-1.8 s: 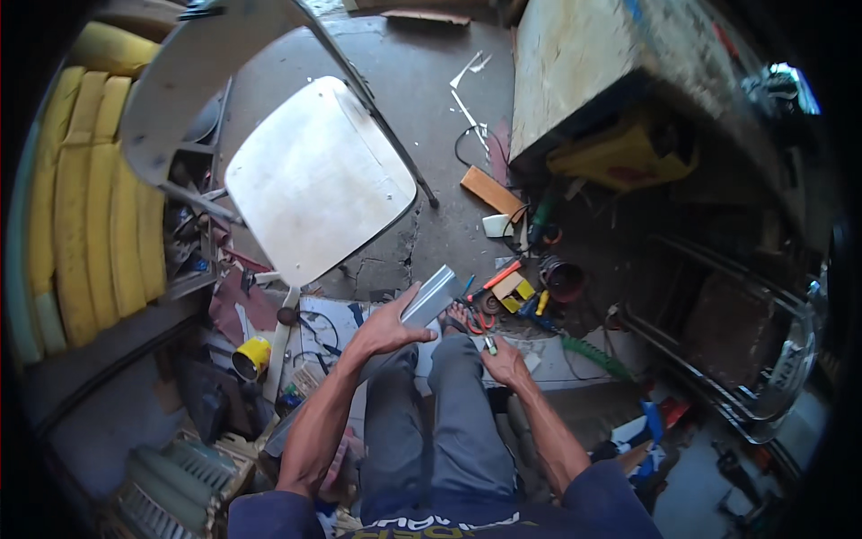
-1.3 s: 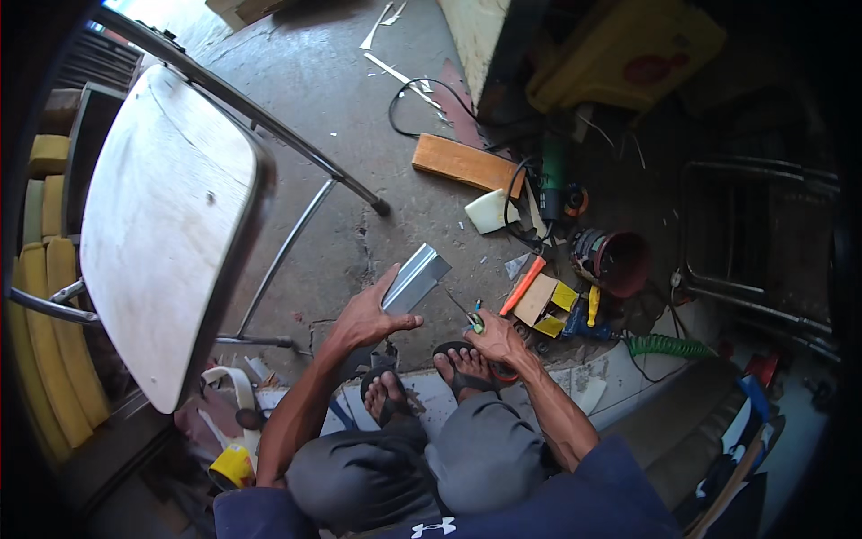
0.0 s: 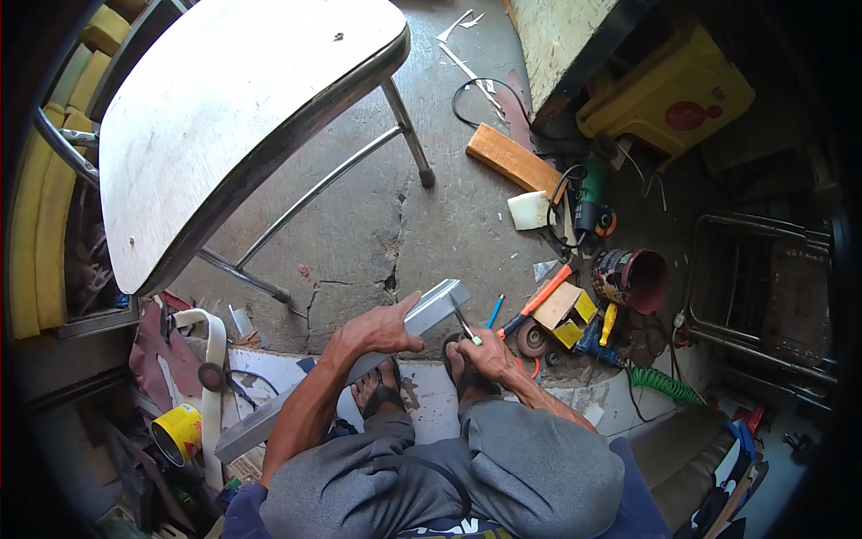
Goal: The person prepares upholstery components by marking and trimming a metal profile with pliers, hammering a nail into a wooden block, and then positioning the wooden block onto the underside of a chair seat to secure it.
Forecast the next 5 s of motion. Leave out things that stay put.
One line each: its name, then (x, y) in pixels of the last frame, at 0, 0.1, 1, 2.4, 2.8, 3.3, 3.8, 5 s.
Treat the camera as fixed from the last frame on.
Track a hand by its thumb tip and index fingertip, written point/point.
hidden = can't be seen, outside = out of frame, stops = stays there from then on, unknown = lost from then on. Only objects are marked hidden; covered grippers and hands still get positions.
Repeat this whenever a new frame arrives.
long grey metal profile: (353, 367) (355, 367) (370, 367) (326, 301) (376, 295) (376, 329) (365, 347) (395, 313)
orange-handled claw hammer: (544, 292) (544, 292) (544, 292) (539, 275) (504, 265) (528, 258) stops
left hand: (419, 347)/(413, 297) (419, 349)/(415, 298) (427, 346)/(405, 316) (371, 273)/(343, 239) (411, 272)/(398, 247) (401, 323)/(393, 293) (382, 339)/(375, 308) (414, 324)/(403, 283)
right hand: (458, 343)/(462, 345) (460, 345)/(464, 346) (469, 347)/(478, 353) (523, 303)/(533, 288) (500, 296)/(509, 289) (479, 272)/(488, 248) (510, 380)/(512, 368) (454, 284)/(475, 263)

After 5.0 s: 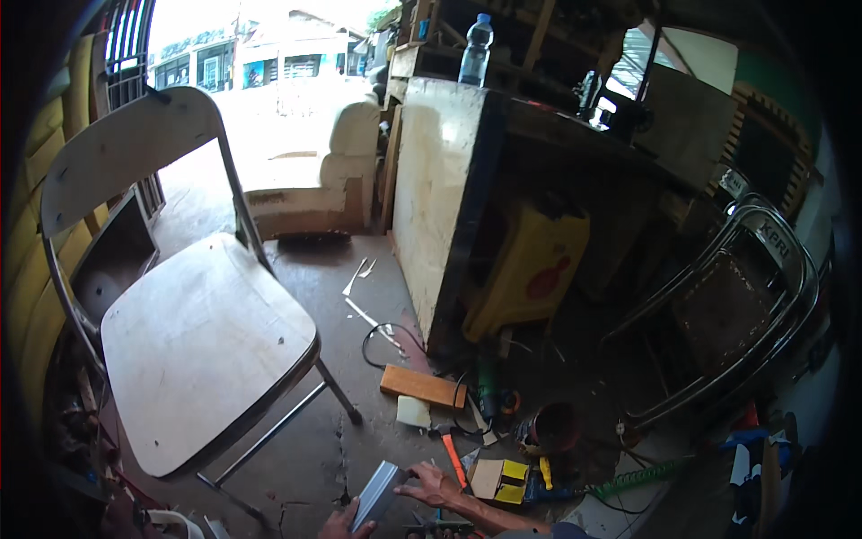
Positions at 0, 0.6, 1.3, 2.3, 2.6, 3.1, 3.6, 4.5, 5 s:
long grey metal profile: (356, 519) outside outside outside outside outside outside outside outside
green-handled snips: (434, 527) (434, 527) (434, 527) (438, 507) (408, 484) (408, 486) (410, 489) (419, 503) (416, 503)
left hand: (374, 525)/(356, 496) (388, 527)/(368, 502) (385, 511)/(364, 500) (349, 513)/(353, 520) (361, 518)/(367, 529) (371, 525)/(363, 517) (374, 532)/(355, 521) outside outside/(353, 528)
right hand: (397, 490)/(411, 472) (412, 486)/(421, 482) (410, 485)/(418, 457) (449, 515)/(433, 493) (419, 493)/(408, 473) (423, 495)/(404, 474) (425, 498)/(412, 477) (434, 507)/(429, 494) (430, 510)/(418, 486)

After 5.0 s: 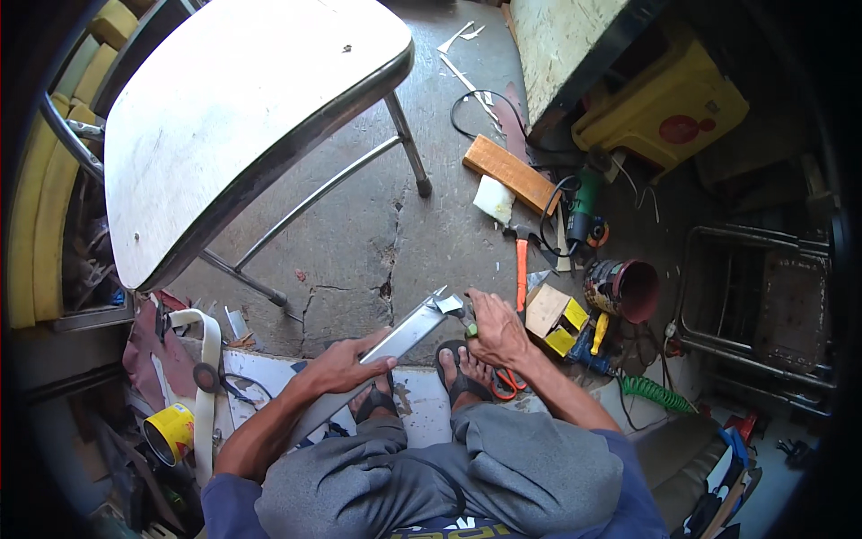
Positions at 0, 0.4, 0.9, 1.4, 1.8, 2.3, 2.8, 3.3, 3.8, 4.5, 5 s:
long grey metal profile: (356, 377) (354, 391) (287, 360) stops
green-handled snips: (466, 319) (456, 324) (485, 330) (454, 323) stops
orange-handled claw hammer: (521, 269) (521, 269) (521, 269) (521, 269) (521, 269) (521, 269) (521, 280) (476, 254) (441, 262) (468, 263) (486, 269)
orange-brown wooden block: (512, 174) (512, 174) (512, 174) (512, 174) (512, 174) (471, 229) (399, 253) stops
small square metal piece: (448, 305) (452, 317) (463, 186) (469, 184) (398, 286) (370, 302) (401, 242) (391, 242) (391, 242) (391, 242) (395, 251)
left hand: (395, 363)/(383, 332) (401, 381)/(385, 346) (321, 351)/(291, 313) (356, 326)/(343, 295) (391, 286)/(392, 288) (362, 308)/(362, 306) (403, 250)/(394, 241) (406, 287)/(380, 253) (405, 283)/(376, 248) (408, 289)/(381, 253) (441, 272)/(439, 258)
right hand: (476, 328)/(473, 294) (471, 333)/(474, 312) (475, 343)/(490, 311) (470, 190)/(471, 183) (416, 283)/(412, 247) (467, 235)/(456, 215) (518, 300)/(530, 286) (490, 273)/(498, 270) (450, 288)/(463, 285) (473, 291)/(478, 285) (487, 294)/(488, 293)

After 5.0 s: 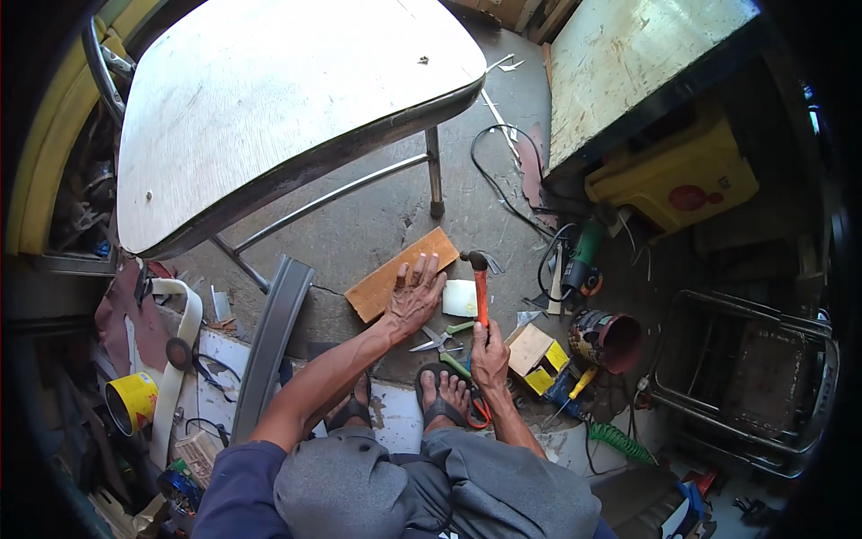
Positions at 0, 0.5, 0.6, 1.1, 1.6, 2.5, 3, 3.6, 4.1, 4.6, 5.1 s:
orange-handled claw hammer: (482, 299) (467, 300) (461, 303) (431, 299) (432, 315) (432, 296) (442, 306) (522, 302) stops
orange-brown wooden block: (401, 274) (401, 274) (408, 270) (403, 274) (402, 281) (398, 280) (418, 273) (447, 275) stops
small square metal piece: (411, 269) (404, 272) (407, 273) (406, 276) (406, 276) (406, 276) (406, 276) (409, 276) (401, 281) (393, 284) (389, 284)
white foam square: (463, 298) (463, 298) (463, 298) (463, 298) (463, 298) (463, 298) (463, 298) (463, 298) (463, 298) (461, 291) (526, 244)
left hand: (436, 294)/(437, 280) (407, 288)/(405, 268) (409, 305)/(404, 276) (386, 305)/(379, 284) (376, 306)/(368, 285) (366, 306)/(359, 286) (385, 293)/(375, 272) (399, 288)/(398, 268) (397, 288)/(395, 278) (383, 289)/(380, 278) (380, 289)/(376, 279)
right hand: (479, 324)/(479, 323) (464, 325)/(468, 321) (460, 327)/(463, 322) (437, 321)/(447, 317) (438, 337)/(449, 335) (438, 320)/(450, 319) (449, 328)/(457, 327) (440, 365)/(458, 320) (454, 362)/(469, 339) (460, 306)/(476, 296) (529, 354)/(527, 350)

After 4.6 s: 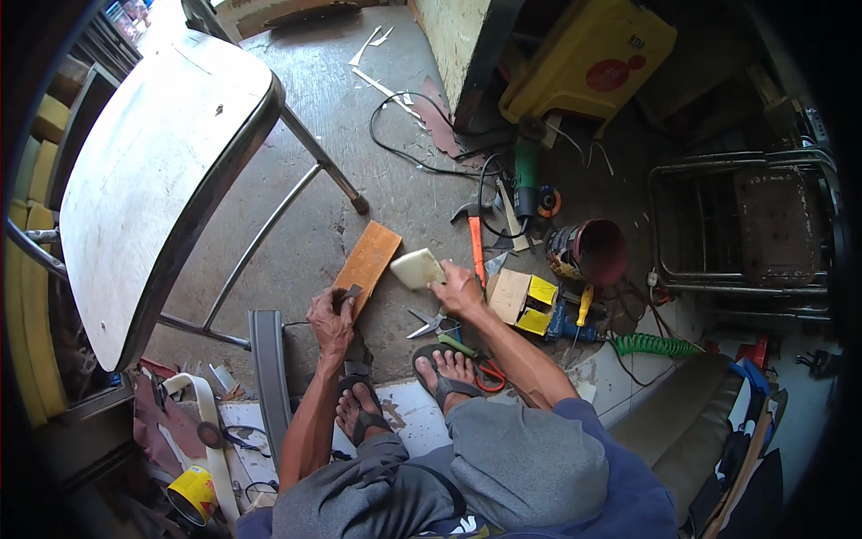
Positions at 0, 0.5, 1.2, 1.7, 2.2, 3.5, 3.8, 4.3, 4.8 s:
green-handled snips: (442, 327) (442, 327) (441, 322) (435, 316) (414, 325) (450, 314) stops
small square metal piece: (352, 292) (349, 294) (348, 296) (345, 301) (359, 301) (363, 298) (367, 287) stops
white foam square: (418, 269) (456, 204) stops
left hand: (347, 300)/(340, 291) (344, 301)/(337, 294) (342, 303)/(337, 295) (339, 306)/(334, 300) (357, 308)/(352, 303) (360, 300)/(357, 296) (360, 293)/(353, 288) (358, 345)/(357, 342) (368, 345)/(368, 341)
right hand: (427, 283)/(439, 266) (513, 299)/(511, 296) (471, 347)/(477, 342) (455, 330)/(440, 291) (417, 338)/(412, 314) (444, 325)/(458, 300) (432, 272)/(443, 258) (463, 140)/(463, 144) (449, 163)/(451, 159)

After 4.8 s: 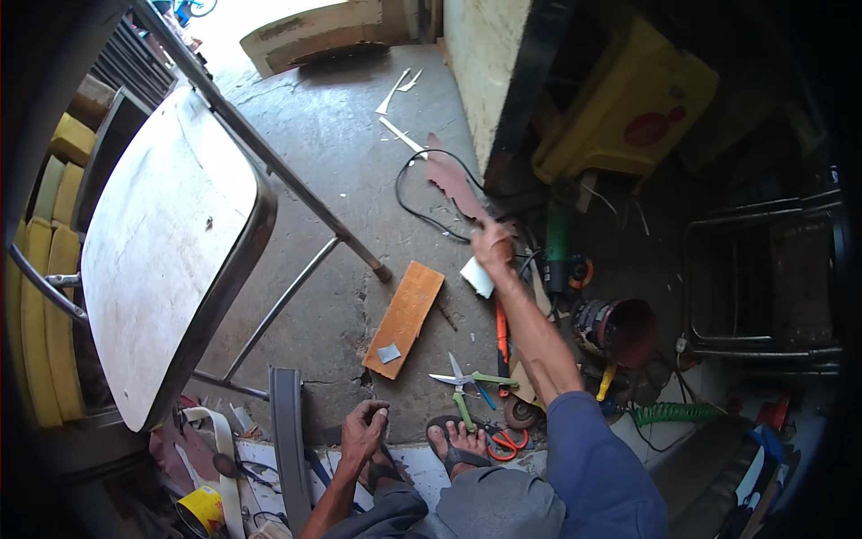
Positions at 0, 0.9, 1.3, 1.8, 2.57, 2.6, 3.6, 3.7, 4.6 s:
long grey metal profile: (291, 450) (291, 450) (291, 450) (289, 485) (265, 529) (262, 527) (251, 506) stops
green-handled snips: (466, 383) (466, 383) (466, 383) (479, 392) (462, 379) (463, 379) (465, 401) stops
orange-handled claw hammer: (502, 333) (502, 333) (502, 333) (502, 333) (502, 333) (502, 333) (503, 329) (512, 320) (502, 410)
left hand: (383, 412)/(384, 407) (400, 412)/(401, 408) (341, 414)/(320, 392) (361, 447)/(335, 440) (254, 502)/(222, 507) (249, 500)/(218, 505) (354, 386)/(356, 380) (366, 373)/(366, 366) (380, 348)/(378, 346)
right hand: (476, 227)/(479, 221) (558, 351)/(573, 339) (461, 405)/(466, 367) (480, 409)/(484, 367) (475, 398)/(466, 357) (473, 398)/(464, 358) (498, 345)/(513, 318) (506, 336)/(516, 323) (505, 424)/(506, 411)

